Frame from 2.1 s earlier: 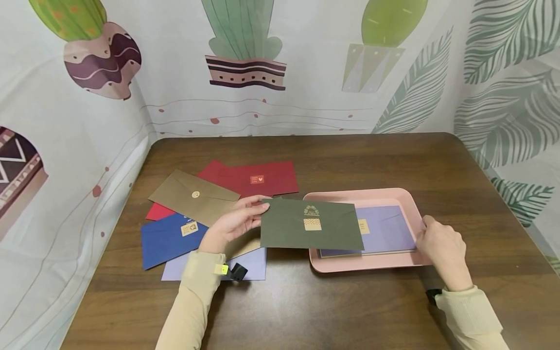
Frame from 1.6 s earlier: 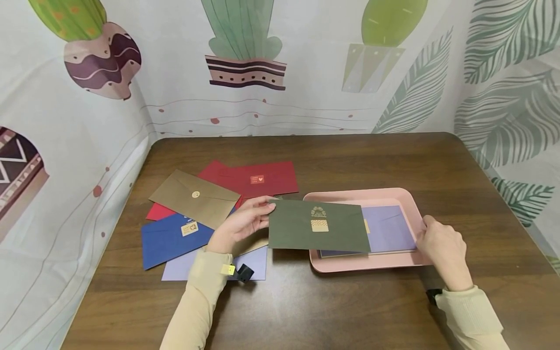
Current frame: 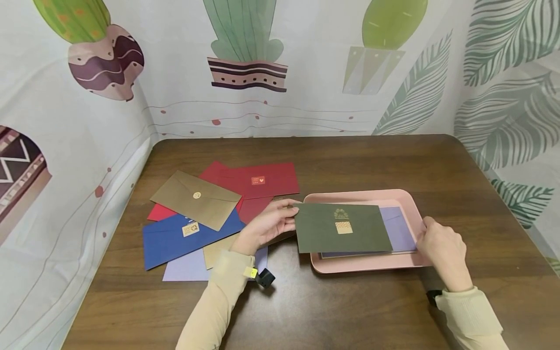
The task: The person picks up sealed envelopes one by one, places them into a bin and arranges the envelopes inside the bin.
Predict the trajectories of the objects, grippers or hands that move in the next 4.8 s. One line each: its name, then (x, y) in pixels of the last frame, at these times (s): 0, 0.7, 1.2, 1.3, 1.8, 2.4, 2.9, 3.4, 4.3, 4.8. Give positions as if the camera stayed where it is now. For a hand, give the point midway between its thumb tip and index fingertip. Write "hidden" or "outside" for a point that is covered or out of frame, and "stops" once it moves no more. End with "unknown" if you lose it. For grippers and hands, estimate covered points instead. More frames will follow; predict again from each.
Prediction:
dark green envelope: (343, 228) (352, 229) (360, 230) stops
gold envelope with round seal: (196, 199) (196, 199) (196, 199) (196, 199) (196, 199) (196, 199) (196, 199) (198, 201) (210, 217) (211, 217)
left hand: (295, 208) (304, 210) (313, 211) (314, 211) (306, 209) (261, 204) (209, 199) (199, 203) (205, 222) (184, 208)

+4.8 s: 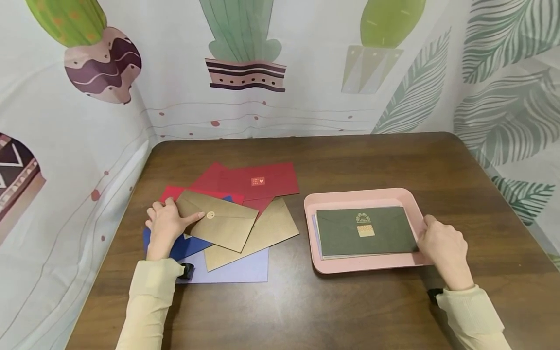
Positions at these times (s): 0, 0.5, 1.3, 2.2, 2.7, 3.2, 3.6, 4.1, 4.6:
gold envelope with round seal: (211, 219) (214, 222) (212, 231) (213, 239) (214, 237) (211, 232) (212, 232) (216, 229) (224, 228)
left hand: (184, 210) (186, 205) (182, 216) (179, 221) (173, 218) (167, 223) (165, 223) (166, 223) (174, 221)

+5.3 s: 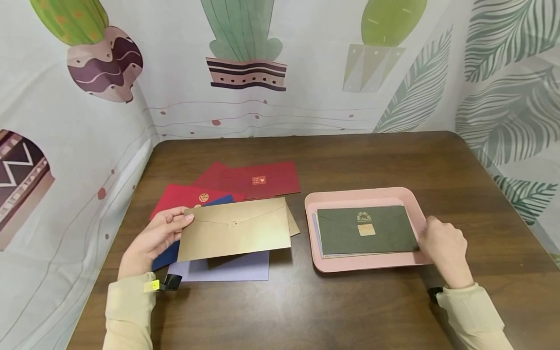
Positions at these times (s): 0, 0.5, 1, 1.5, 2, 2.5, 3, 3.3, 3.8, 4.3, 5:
gold envelope with round seal: (234, 227) (242, 228) (249, 228) (256, 228) (265, 229) (273, 229) (279, 228) (284, 227) (288, 226) (294, 225) (302, 225)
left hand: (189, 219) (198, 215) (204, 217) (210, 217) (219, 217) (224, 216) (230, 215) (236, 213) (241, 212) (245, 211) (253, 211)

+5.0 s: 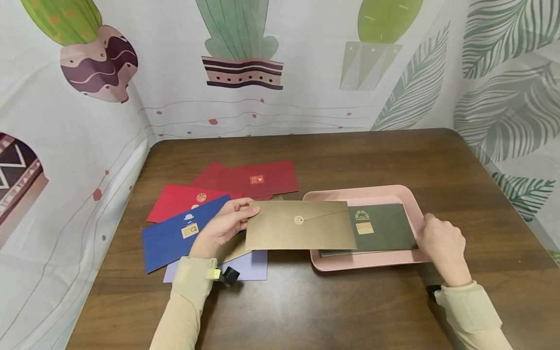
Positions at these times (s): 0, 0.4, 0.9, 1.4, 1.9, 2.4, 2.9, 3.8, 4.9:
gold envelope with round seal: (300, 225) (305, 225) (309, 224) (314, 226) (319, 225) (322, 225) (325, 223) (335, 224) (343, 223)
left hand: (250, 210) (257, 209) (260, 209) (266, 210) (270, 209) (275, 209) (278, 208) (288, 208) (296, 207)

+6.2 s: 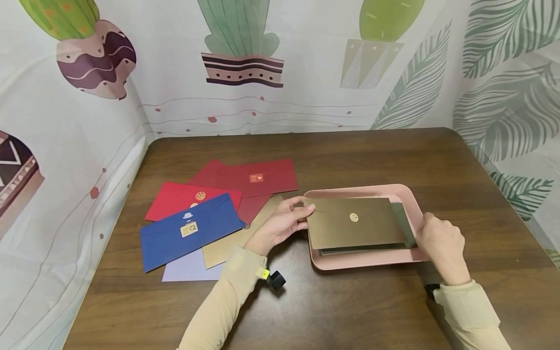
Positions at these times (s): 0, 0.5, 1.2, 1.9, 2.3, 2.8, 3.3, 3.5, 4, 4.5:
left hand: (307, 206) (314, 207) (313, 205) (273, 205) (236, 204) (197, 209) (164, 220) (160, 226) (155, 235) (150, 233)

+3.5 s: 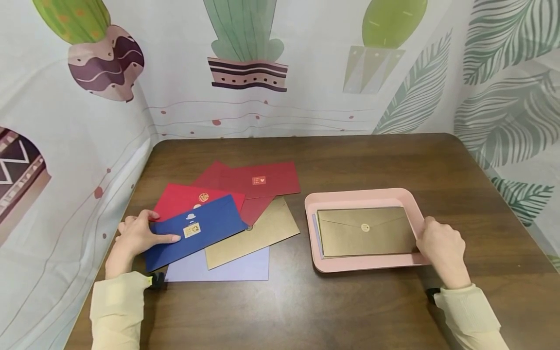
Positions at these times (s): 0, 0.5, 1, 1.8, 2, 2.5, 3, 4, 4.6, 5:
blue envelope with stamp sticker: (194, 231) (195, 234) (193, 232) (197, 227) (201, 235) (213, 237) (227, 233) (249, 231) (263, 228) (276, 227)
left hand: (163, 227) (159, 235) (154, 233) (147, 225) (153, 226) (167, 224) (181, 220) (204, 213) (218, 212) (230, 209)

